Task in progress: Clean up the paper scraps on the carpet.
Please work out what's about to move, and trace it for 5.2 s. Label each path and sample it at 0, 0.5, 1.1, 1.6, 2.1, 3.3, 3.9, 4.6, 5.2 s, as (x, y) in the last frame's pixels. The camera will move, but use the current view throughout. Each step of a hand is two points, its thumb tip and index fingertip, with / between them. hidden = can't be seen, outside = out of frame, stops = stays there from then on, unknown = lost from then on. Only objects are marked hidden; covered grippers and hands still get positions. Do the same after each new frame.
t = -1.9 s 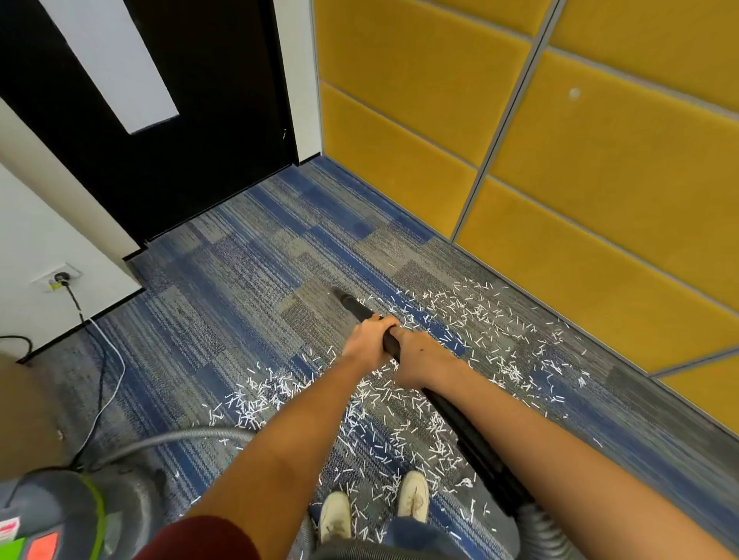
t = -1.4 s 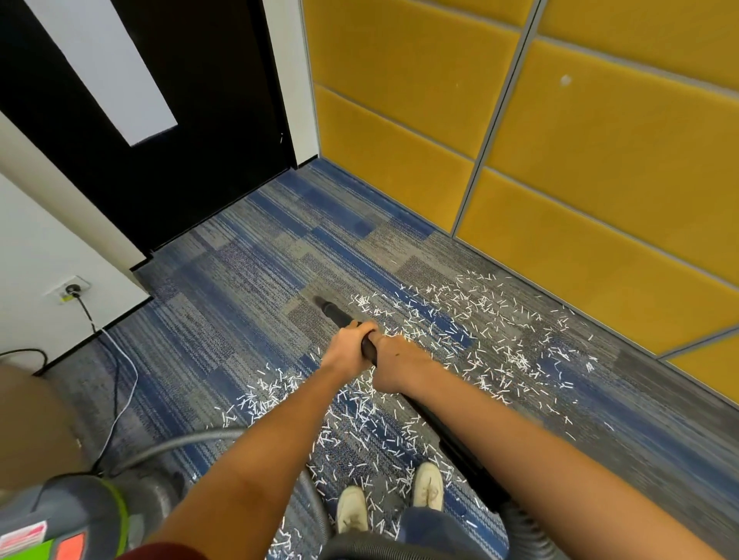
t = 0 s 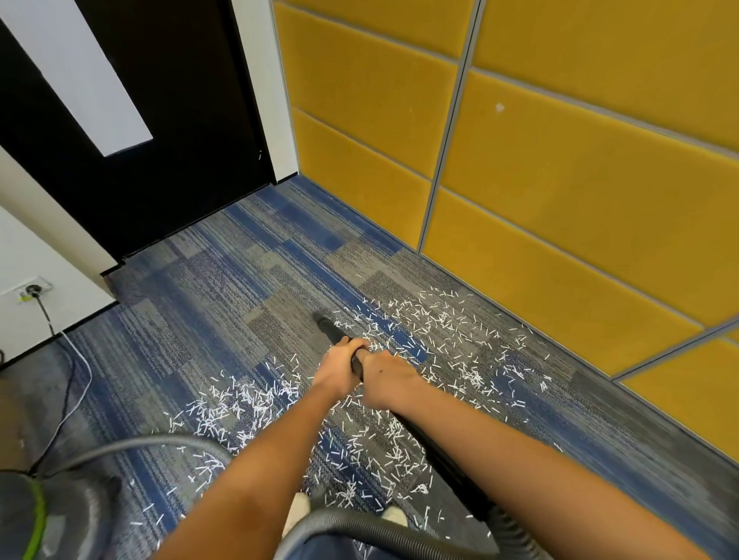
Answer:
black vacuum wand with gray hose: (413, 428) (426, 430) (446, 440) (443, 458) (467, 471) (471, 478) (475, 458) (469, 415) (503, 417)
left hand: (355, 367)/(371, 351) (373, 362)/(385, 346) (393, 372)/(403, 354) (382, 385)/(394, 370) (407, 392)/(422, 376) (411, 392)/(427, 376) (419, 381)/(433, 365) (419, 350)/(435, 338) (459, 348)/(473, 336)
right hand: (373, 391)/(361, 363) (387, 388)/(379, 351) (407, 397)/(394, 366) (399, 422)/(387, 381) (425, 427)/(414, 386) (432, 429)/(420, 388) (437, 411)/(426, 374) (436, 371)/(428, 339) (473, 366)/(466, 337)

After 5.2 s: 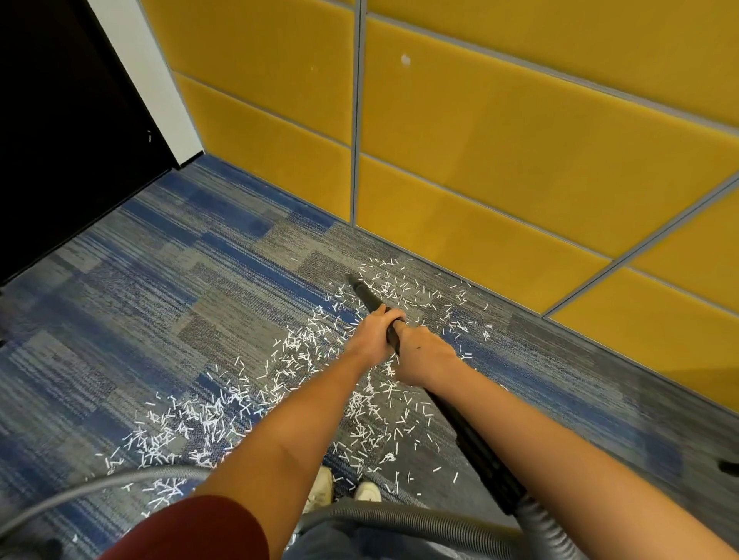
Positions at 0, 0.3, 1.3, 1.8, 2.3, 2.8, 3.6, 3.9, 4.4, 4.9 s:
black vacuum wand with gray hose: (442, 405) (437, 411) (359, 310) (393, 305) (482, 314) (530, 326) (503, 312) (512, 317) (512, 329) (485, 338)
left hand: (392, 339)/(405, 323) (385, 345)/(398, 327) (316, 267)/(329, 255) (350, 264)/(360, 251) (440, 270)/(449, 259) (487, 277)/(506, 270) (456, 267)/(470, 257) (469, 269)/(483, 260) (460, 279)/(473, 267) (429, 294)/(440, 280)
right hand: (404, 364)/(395, 331) (401, 371)/(389, 337) (321, 274)/(316, 251) (356, 271)/(350, 247) (453, 276)/(448, 253) (508, 284)/(505, 265) (482, 271)/(473, 250) (493, 275)/(487, 257) (488, 288)/(479, 269) (462, 301)/(450, 283)

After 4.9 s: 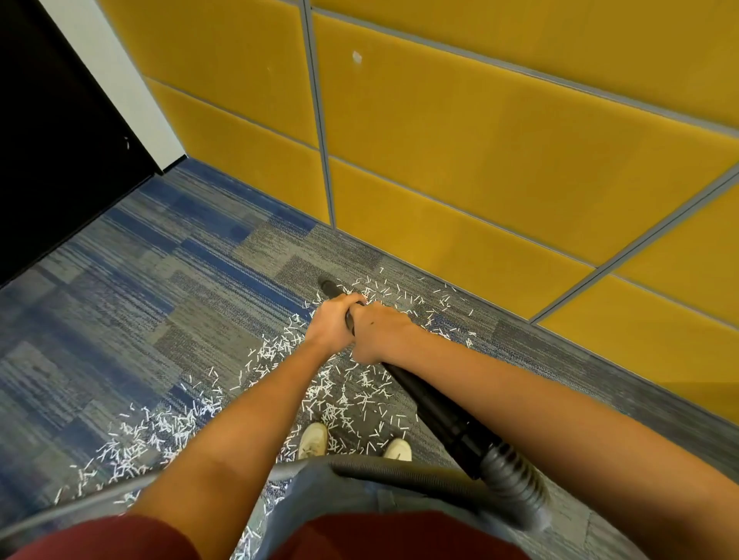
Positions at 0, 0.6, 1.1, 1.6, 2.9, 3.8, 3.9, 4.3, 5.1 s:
black vacuum wand with gray hose: (404, 379) (461, 393) (446, 398) (379, 421) (350, 476) (213, 527) (180, 555) (197, 559) (277, 465)
left hand: (355, 324)/(368, 308) (417, 330)/(432, 314) (392, 331)/(410, 319) (331, 355)/(343, 337) (342, 386)/(340, 380) (267, 411)/(276, 373) (249, 430)/(263, 393) (238, 455)/(243, 403) (298, 429)/(301, 377)
right hand: (366, 344)/(360, 320) (422, 352)/(423, 319) (406, 358)/(402, 330) (327, 388)/(326, 346) (310, 442)/(335, 416) (317, 415)/(290, 359) (302, 425)/(273, 373) (275, 434)/(261, 410) (315, 397)/(307, 381)

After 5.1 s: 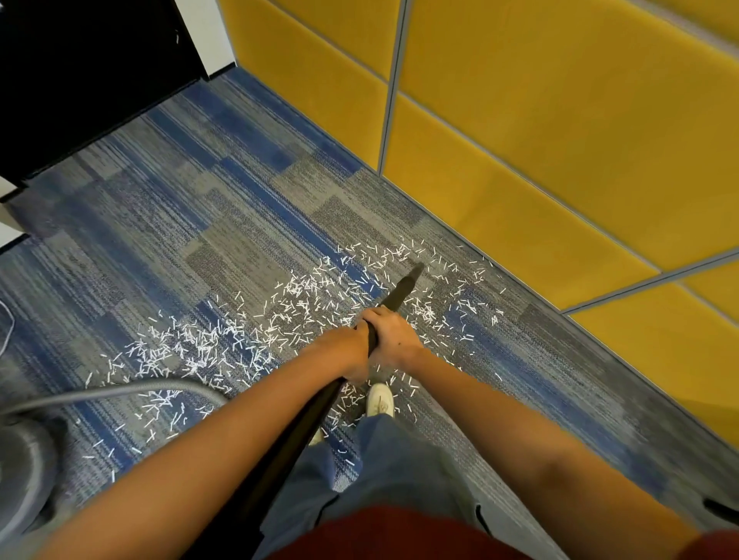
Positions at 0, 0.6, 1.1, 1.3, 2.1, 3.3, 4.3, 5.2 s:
black vacuum wand with gray hose: (323, 402) (375, 393) (410, 385) (421, 383) (398, 330) (430, 335) (433, 357) (429, 393)
left hand: (354, 374)/(359, 323) (409, 361)/(416, 305) (444, 353)/(451, 312) (463, 352)/(461, 321) (425, 296)/(425, 261) (467, 298)/(476, 257) (468, 322)/(478, 278) (468, 362)/(483, 319)
right hand: (363, 345)/(357, 328) (411, 343)/(404, 316) (444, 346)/(442, 317) (464, 346)/(460, 318) (428, 285)/(417, 267) (463, 296)/(458, 274) (466, 313)/(461, 295) (475, 355)/(469, 334)

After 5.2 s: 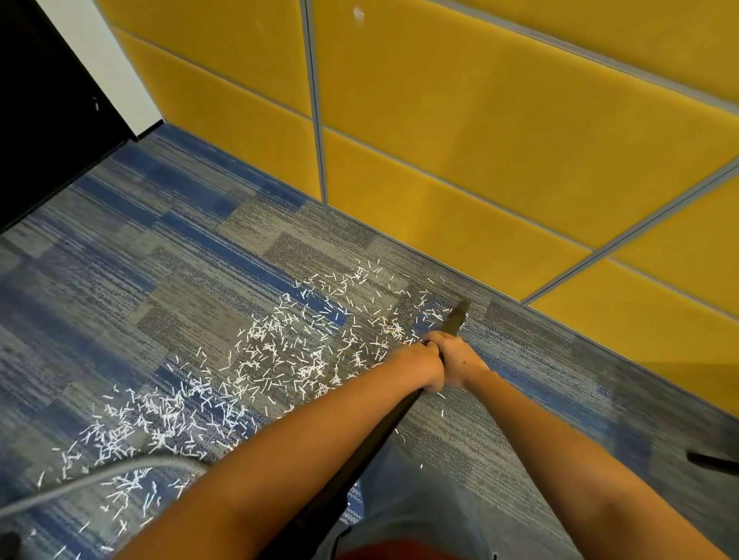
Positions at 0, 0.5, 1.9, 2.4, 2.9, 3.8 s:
black vacuum wand with gray hose: (390, 418) (360, 406) (337, 454) (291, 455) (331, 455) (309, 415)
left hand: (417, 380)/(427, 333) (382, 363)/(384, 315) (370, 422)/(391, 375) (321, 420)/(337, 370) (360, 424)/(381, 374) (341, 378)/(348, 335)
right hand: (430, 369)/(422, 349) (390, 348)/(377, 327) (385, 405)/(387, 382) (344, 394)/(340, 374) (382, 405)/(381, 378) (356, 361)/(349, 345)

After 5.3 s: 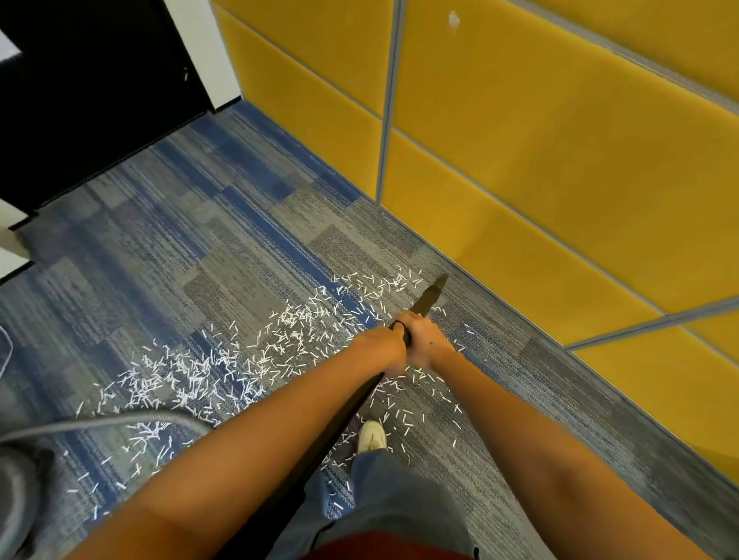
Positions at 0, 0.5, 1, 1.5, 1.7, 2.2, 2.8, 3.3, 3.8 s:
black vacuum wand with gray hose: (358, 398) (290, 398) (283, 413) (296, 442) (295, 457) (254, 453) (220, 446) (261, 424) (290, 435)
left hand: (390, 365)/(396, 320) (311, 359)/(316, 317) (301, 380)/(316, 331) (317, 409)/(337, 357) (320, 423)/(343, 369) (277, 420)/(301, 364) (236, 415)/(253, 362) (277, 392)/(298, 336) (318, 401)/(341, 348)
right hand: (395, 351)/(391, 334) (330, 339)/(323, 333) (328, 360)/(322, 345) (346, 386)/(340, 368) (349, 401)/(346, 381) (309, 392)/(305, 373) (272, 383)/(265, 368) (311, 368)/(304, 348) (345, 381)/(340, 361)

